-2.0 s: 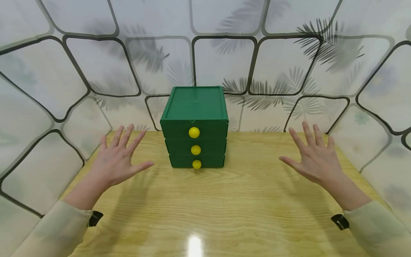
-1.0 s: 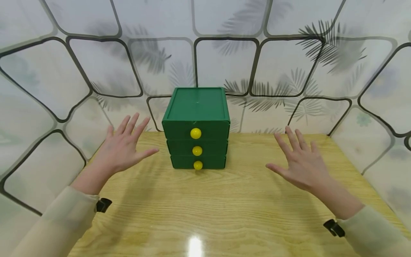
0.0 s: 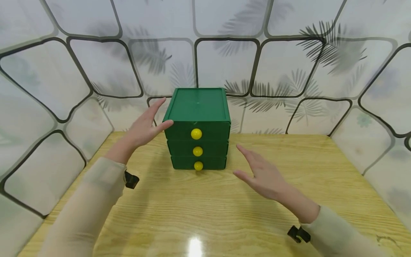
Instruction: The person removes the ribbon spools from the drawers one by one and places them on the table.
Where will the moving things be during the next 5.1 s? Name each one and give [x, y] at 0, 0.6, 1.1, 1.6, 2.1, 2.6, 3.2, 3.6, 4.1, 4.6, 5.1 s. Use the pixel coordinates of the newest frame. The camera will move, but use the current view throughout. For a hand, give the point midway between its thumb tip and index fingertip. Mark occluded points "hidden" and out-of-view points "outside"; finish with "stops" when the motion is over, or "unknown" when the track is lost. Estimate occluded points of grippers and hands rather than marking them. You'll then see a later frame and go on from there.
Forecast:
green top drawer with yellow knob: [196, 131] [196, 131] [196, 131] [196, 131] [196, 131] [197, 131] [197, 134] [195, 141] [193, 152] [192, 161] [191, 164]
right hand: [235, 158] [216, 155] [205, 150] [195, 143] [191, 138] [192, 136] [192, 140] [190, 148] [187, 161] [184, 172] [184, 177]

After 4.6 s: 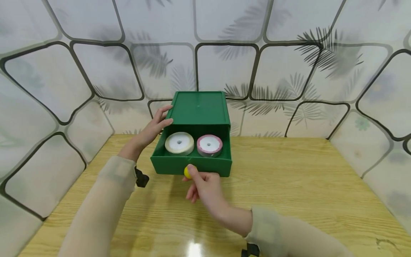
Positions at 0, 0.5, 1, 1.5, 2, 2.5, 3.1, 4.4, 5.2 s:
right hand: [184, 174] [185, 179] [186, 181] [201, 183] [228, 186] [254, 163] [253, 128] [197, 133] [176, 145]

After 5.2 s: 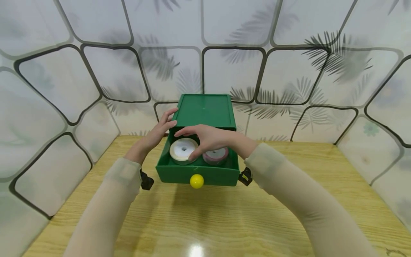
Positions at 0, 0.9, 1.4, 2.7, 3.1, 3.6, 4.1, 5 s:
cream ribbon spool: [184, 150] [183, 150] [185, 150] [190, 148] [200, 140] [226, 129] [257, 127] [269, 146]
right hand: [182, 147] [182, 152] [183, 151] [188, 149] [198, 142] [222, 132] [253, 130] [265, 146]

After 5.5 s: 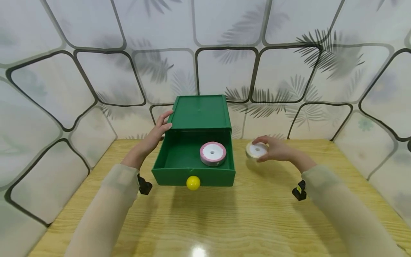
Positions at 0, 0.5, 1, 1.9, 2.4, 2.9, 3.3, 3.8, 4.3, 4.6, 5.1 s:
cream ribbon spool: [258, 151] [253, 157] stops
right hand: [254, 152] [251, 158] [251, 160] [249, 147] [245, 142] [233, 138] [222, 141] [213, 143] [209, 148] [208, 151] [207, 155]

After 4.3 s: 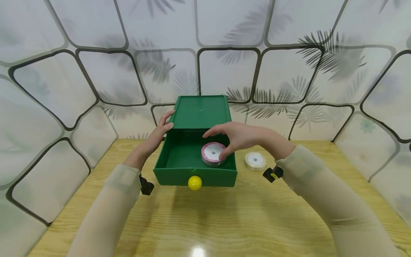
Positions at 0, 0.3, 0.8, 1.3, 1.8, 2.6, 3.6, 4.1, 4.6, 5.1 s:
pink ribbon spool: [214, 153] [214, 153] [214, 153] [213, 152] [213, 149] [238, 135] [275, 145] [280, 154] [280, 160] [278, 162]
right hand: [211, 148] [210, 151] [209, 155] [208, 153] [209, 150] [233, 137] [270, 146] [275, 154] [275, 159] [273, 161]

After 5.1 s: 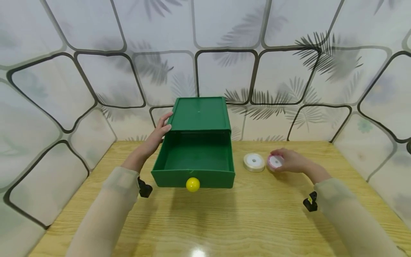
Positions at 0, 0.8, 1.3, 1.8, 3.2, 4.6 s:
right hand: [272, 162] [271, 164] [272, 164] [273, 164] [261, 167] [203, 193]

